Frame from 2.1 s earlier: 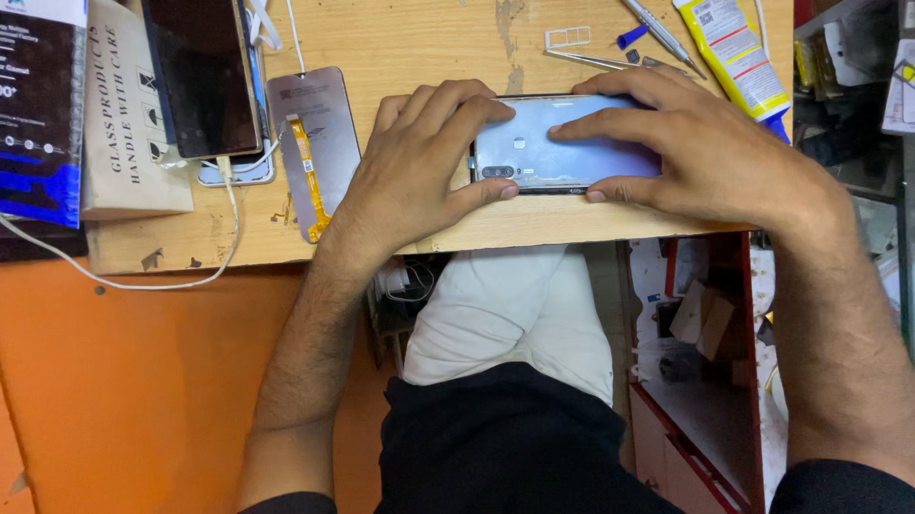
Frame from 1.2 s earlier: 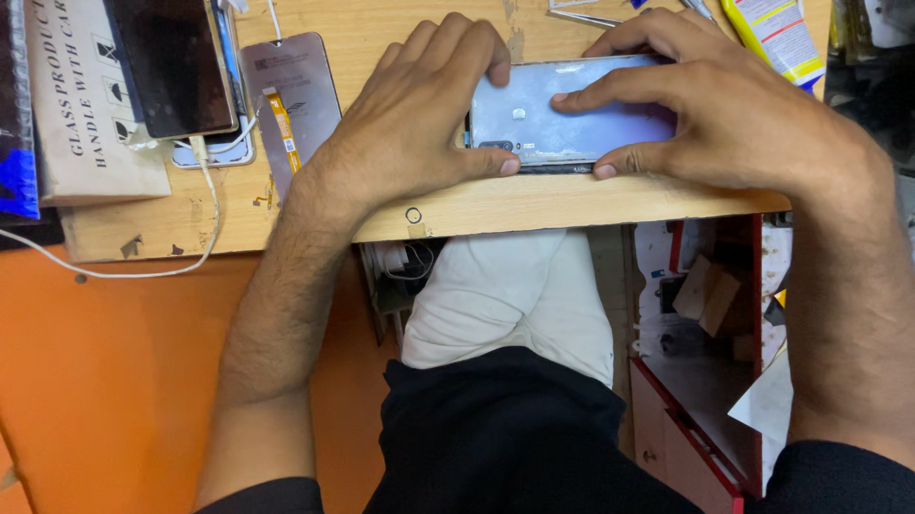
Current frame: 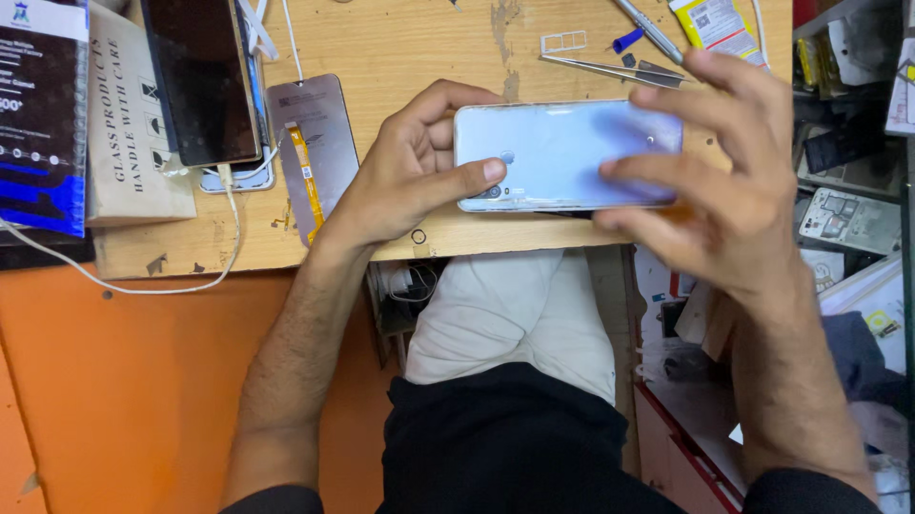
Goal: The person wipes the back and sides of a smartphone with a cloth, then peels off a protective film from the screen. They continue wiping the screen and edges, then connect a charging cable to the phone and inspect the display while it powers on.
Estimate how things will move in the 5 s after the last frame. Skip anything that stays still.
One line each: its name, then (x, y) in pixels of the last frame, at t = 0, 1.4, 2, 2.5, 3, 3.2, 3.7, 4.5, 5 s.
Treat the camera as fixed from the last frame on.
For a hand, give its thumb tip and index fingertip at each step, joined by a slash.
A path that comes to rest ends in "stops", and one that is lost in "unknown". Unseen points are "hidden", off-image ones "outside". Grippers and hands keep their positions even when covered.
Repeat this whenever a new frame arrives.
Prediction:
blue-backed smartphone: (568, 156) (579, 220) (579, 222) (573, 206) (574, 209) (582, 203) (583, 203) (539, 208) (543, 209)
left hand: (499, 168)/(500, 105) (521, 229)/(518, 193) (519, 194)/(505, 171) (487, 145)/(517, 156) (537, 223)/(534, 195) (534, 223)/(530, 200) (510, 216)/(526, 182) (506, 213)/(520, 180) (516, 209)/(531, 178)
right hand: (591, 216)/(617, 163) (617, 222)/(631, 191) (638, 205)/(651, 182) (593, 236)/(592, 221) (602, 224)/(609, 192) (627, 227)/(632, 193) (638, 227)/(644, 199) (590, 264)/(642, 196) (576, 241)/(615, 204)

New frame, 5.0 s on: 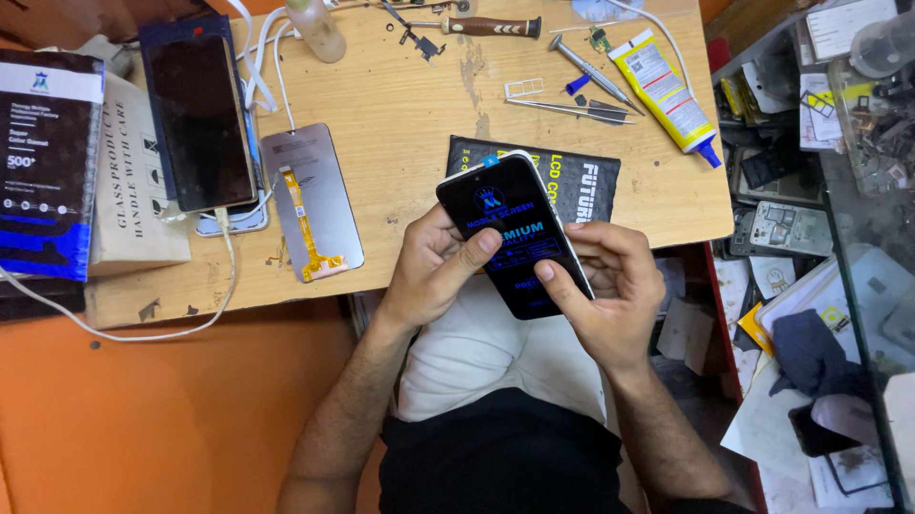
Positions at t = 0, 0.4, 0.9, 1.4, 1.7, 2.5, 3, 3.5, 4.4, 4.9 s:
blue-backed smartphone: (515, 236) (516, 235) (518, 241) (515, 239) (511, 243) (532, 243) (525, 193) (539, 118) stops
left hand: (490, 237)/(502, 207) (495, 237)/(505, 207) (487, 204)/(496, 169) (480, 206)/(485, 173) (475, 210)/(480, 176) (507, 208)/(510, 176) (477, 152)/(475, 122) (515, 70)/(522, 30) (520, 61)/(524, 22) (520, 55)/(528, 16)
right hand: (547, 264)/(579, 228) (548, 262)/(581, 227) (553, 266)/(577, 232) (533, 287)/(569, 232) (528, 288)/(562, 231) (548, 284)/(583, 228) (552, 232)/(569, 161) (554, 167)/(596, 102) stops

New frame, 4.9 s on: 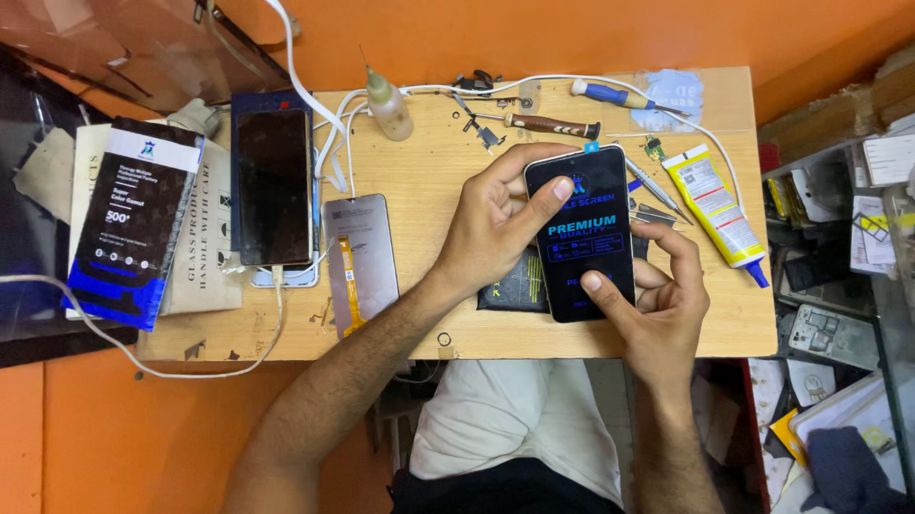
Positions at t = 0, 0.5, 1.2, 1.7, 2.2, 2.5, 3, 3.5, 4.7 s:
blue-backed smartphone: (582, 234) (577, 238) (671, 225) (647, 274) (553, 274) (523, 255) (518, 226) (525, 239) (525, 239)
black LCD combo pouch: (520, 284) (520, 284) (520, 284) (578, 299) (532, 266) stops
blue-grey cloth: (846, 468) (846, 468) (846, 468) (846, 468) (846, 468) (846, 468) (846, 468) (889, 453) (621, 374)
needle-tip squeeze bottle: (387, 109) (387, 109) (387, 109) (387, 109) (387, 109) (387, 109) (387, 109) hidden (400, 151)
left hand: (565, 187)/(574, 156) (564, 191)/(573, 158) (559, 173)/(556, 177) (532, 292)/(535, 253) (538, 321)/(496, 243) (507, 296)/(485, 229) (540, 283)/(529, 250) (556, 310)/(543, 287) (472, 183)/(404, 144)
right hand: (589, 276)/(634, 224) (594, 281)/(636, 231) (662, 280)/(714, 225) (666, 318)/(686, 262) (583, 302)/(607, 257) (545, 288)/(576, 246) (579, 298)/(603, 271) (863, 461)/(898, 463) (728, 326)/(655, 286)

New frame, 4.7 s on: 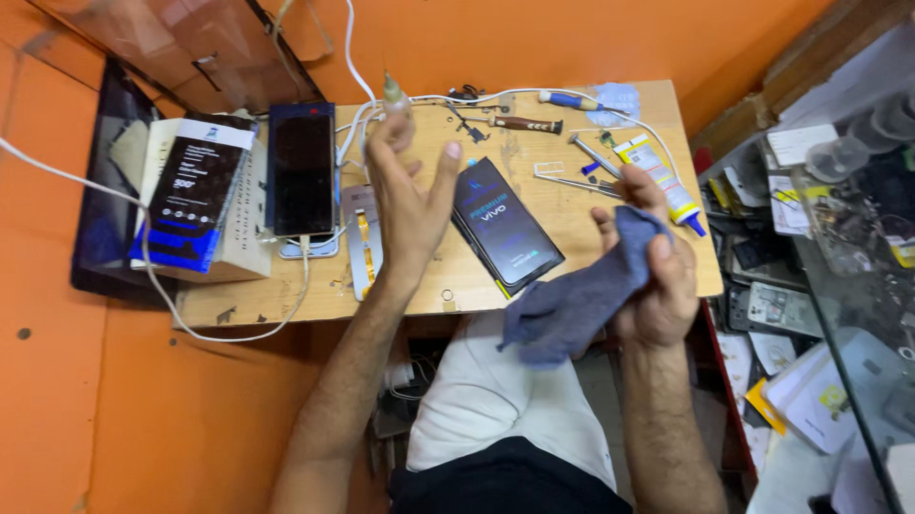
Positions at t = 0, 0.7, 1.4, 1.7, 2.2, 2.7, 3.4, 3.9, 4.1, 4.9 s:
blue-grey cloth: (586, 296) (578, 271) (584, 286) (579, 289) (604, 295) (678, 300) (591, 249) (570, 219) (575, 231) (566, 228)
needle-tip squeeze bottle: (396, 111) (499, 135) (507, 125) (509, 123) (473, 125) (403, 106) (408, 135) stops
left hand: (458, 147)/(399, 113) (512, 148)/(535, 110) (545, 142)/(581, 131) (542, 140)/(577, 128) (494, 138)/(488, 99) (427, 115)/(406, 86) (534, 240)/(514, 197) (531, 244)/(518, 204) stops
right hand: (671, 246)/(614, 225) (590, 225)/(572, 203) (595, 236)/(573, 214) (591, 239)/(571, 218) (630, 248)/(614, 219) (715, 272)/(694, 243) (588, 272)/(577, 242) (582, 245)/(561, 221) (586, 254)/(563, 229) (573, 245)/(552, 222)

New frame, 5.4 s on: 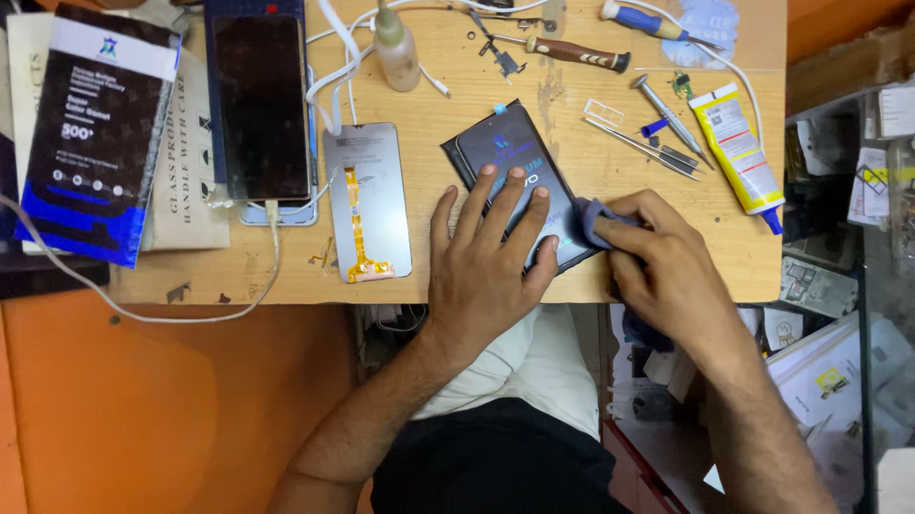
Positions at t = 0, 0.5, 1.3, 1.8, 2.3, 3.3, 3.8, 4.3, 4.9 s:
blue-backed smartphone: (525, 187) (522, 197) (552, 208) (547, 207) (560, 208) (565, 218) (566, 209) (562, 216) (569, 225)
blue-grey cloth: (605, 224) (605, 230) (570, 301) (604, 276) (603, 279) (605, 286) (615, 258) (610, 266) (613, 286)
left hand: (550, 240)/(541, 192) (551, 239)/(540, 193) (560, 249)/(546, 204) (553, 249)/(540, 204) (566, 251)/(548, 207) (595, 236)/(577, 184) (595, 234)/(577, 179) (590, 233)/(572, 182) (567, 226)/(573, 171)
right hand: (614, 244)/(588, 212) (616, 256)/(595, 229) (585, 319)/(584, 292) (604, 305)/(602, 277) (588, 315)/(591, 286) (596, 311)/(604, 281) (597, 287)/(605, 254) (602, 281)/(608, 248) (605, 293)/(621, 273)

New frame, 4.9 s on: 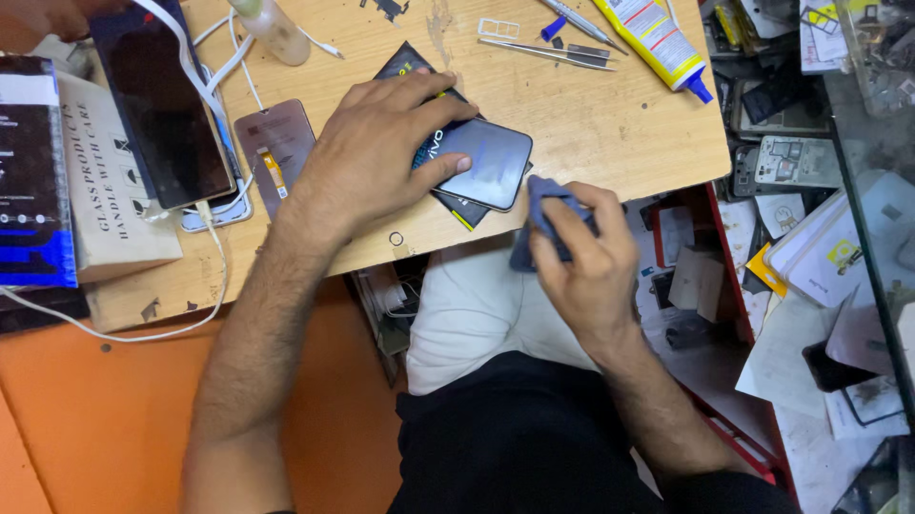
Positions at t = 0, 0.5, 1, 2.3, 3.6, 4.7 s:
blue-backed smartphone: (443, 153) (456, 186) (453, 193) (460, 206) (441, 153) (447, 154)
blue-grey cloth: (546, 218) (572, 196) (535, 222) (485, 272) (512, 251) (535, 264)
left hand: (476, 164)/(469, 106) (472, 175)/(443, 144) (467, 184)/(442, 151) (470, 185)/(430, 160) (476, 214)/(483, 172) (486, 199)/(482, 165)
right hand: (541, 227)/(549, 202) (586, 222)/(575, 196) (540, 252)/(539, 210) (482, 288)/(480, 257) (514, 264)/(506, 247) (547, 281)/(535, 250)

